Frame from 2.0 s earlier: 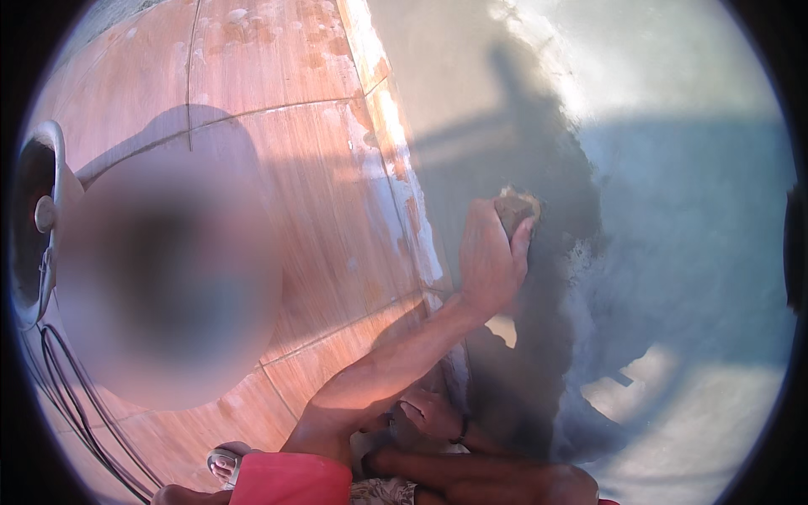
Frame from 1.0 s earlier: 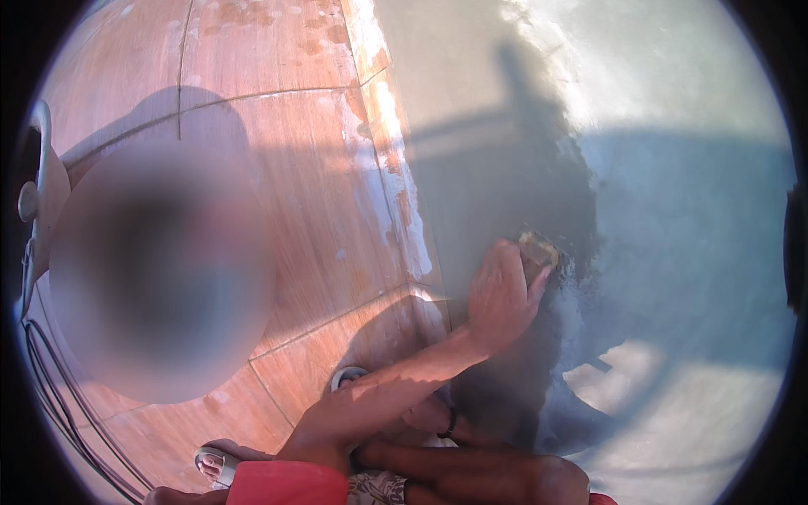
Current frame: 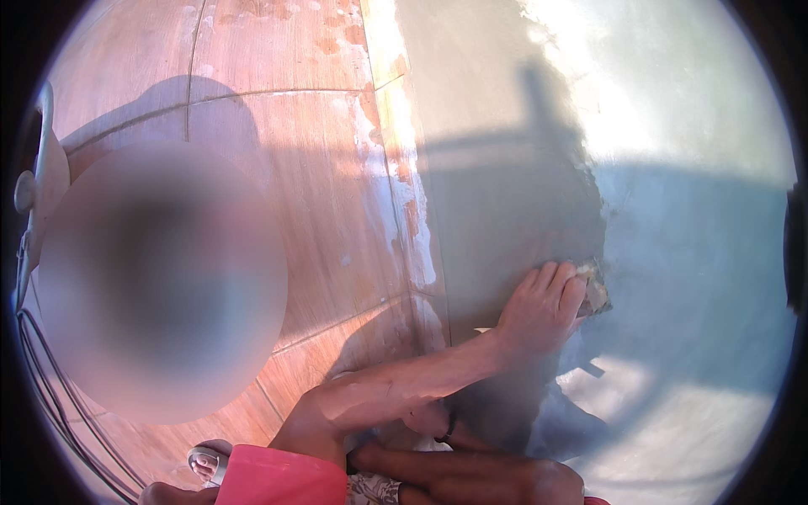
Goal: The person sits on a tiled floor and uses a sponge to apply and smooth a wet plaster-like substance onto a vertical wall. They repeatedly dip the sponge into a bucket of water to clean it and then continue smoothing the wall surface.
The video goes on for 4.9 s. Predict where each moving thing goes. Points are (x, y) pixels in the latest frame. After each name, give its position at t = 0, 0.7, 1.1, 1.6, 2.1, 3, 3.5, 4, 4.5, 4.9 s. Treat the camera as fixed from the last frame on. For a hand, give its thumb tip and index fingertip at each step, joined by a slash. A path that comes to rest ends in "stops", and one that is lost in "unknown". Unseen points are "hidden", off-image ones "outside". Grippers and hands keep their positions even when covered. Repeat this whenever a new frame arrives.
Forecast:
small wooden-handled sponge float: (586, 292) (566, 152) (590, 175) (550, 189) (574, 252) (561, 266) (553, 223) (547, 241) (552, 337) (555, 331)
left hand: (579, 298)/(576, 268) (571, 176)/(541, 154) (587, 195)/(562, 170) (555, 202)/(527, 186) (572, 248)/(551, 227) (568, 259)/(549, 237) (570, 244)/(549, 219) (550, 270)/(526, 246) (553, 337)/(543, 313) (554, 329)/(544, 301)

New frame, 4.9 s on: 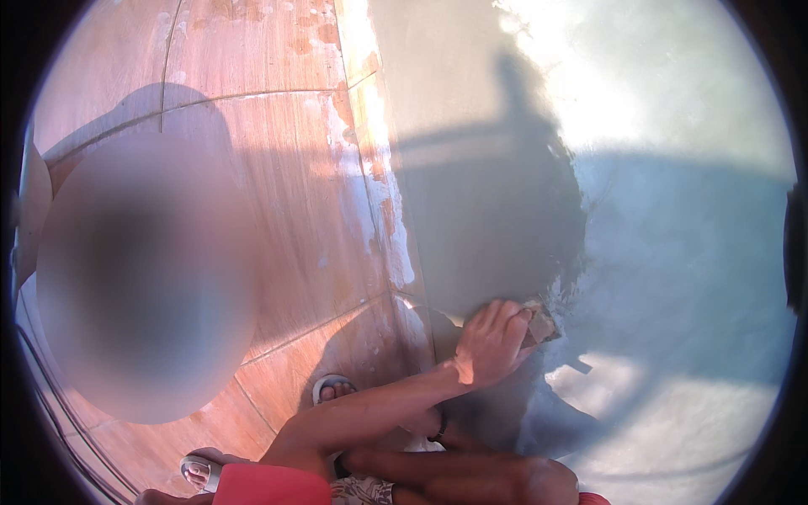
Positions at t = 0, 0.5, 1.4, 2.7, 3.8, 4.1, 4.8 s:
small wooden-handled sponge float: (535, 326) (521, 255) (505, 273) (168, 255) (171, 285) (148, 277) (504, 269)
left hand: (535, 323)/(522, 295) (527, 252)/(503, 232) (525, 302)/(505, 275) (141, 270)/(156, 243) (143, 303)/(140, 259) (124, 294)/(111, 245) (516, 273)/(495, 246)
right hand: (385, 408)/(376, 401) (386, 396)/(378, 386) (390, 405)/(383, 392) (352, 424)/(339, 414) (370, 440)/(361, 432) (387, 463)/(378, 456) (607, 473)/(623, 467)

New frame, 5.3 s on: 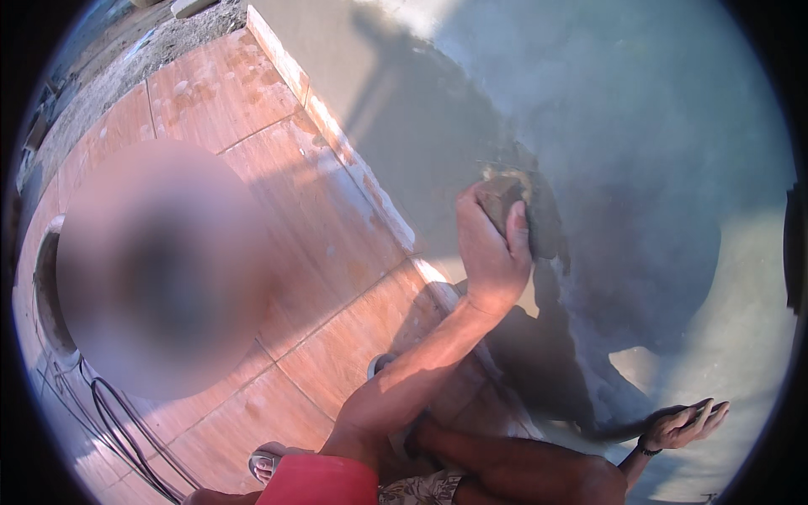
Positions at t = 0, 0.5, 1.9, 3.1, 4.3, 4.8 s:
small wooden-handled sponge float: (508, 206) (519, 269) (455, 235) (479, 189) (404, 77) (373, 25)
left hand: (528, 225)/(493, 204) (522, 264)/(498, 241) (466, 241)/(438, 221) (499, 204)/(465, 189) (429, 86)/(397, 84) (387, 29)/(356, 36)

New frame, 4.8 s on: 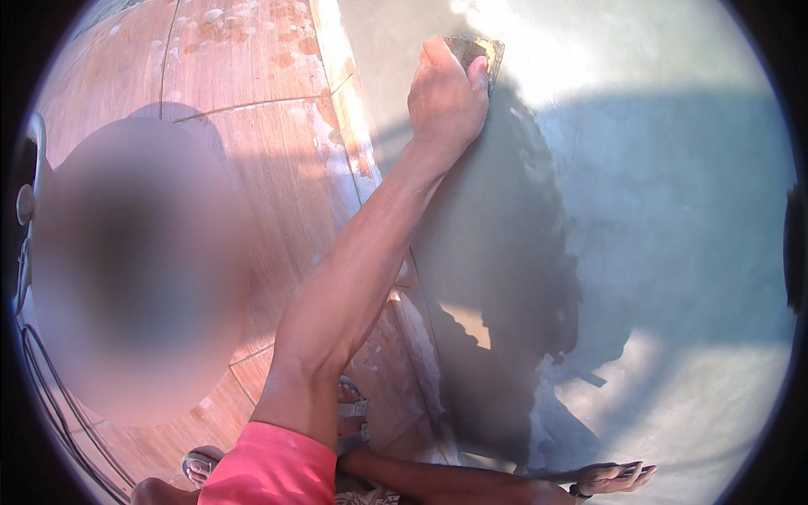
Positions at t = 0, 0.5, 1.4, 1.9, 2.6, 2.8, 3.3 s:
small wooden-handled sponge float: (471, 62) (501, 144) (460, 143) (495, 134) (489, 339) (521, 304) (517, 364)
left hand: (483, 74)/(447, 62) (512, 166)/(479, 147) (490, 159)/(459, 146) (506, 160)/(478, 139) (495, 347)/(478, 327) (522, 325)/(505, 302) (522, 366)/(513, 345)

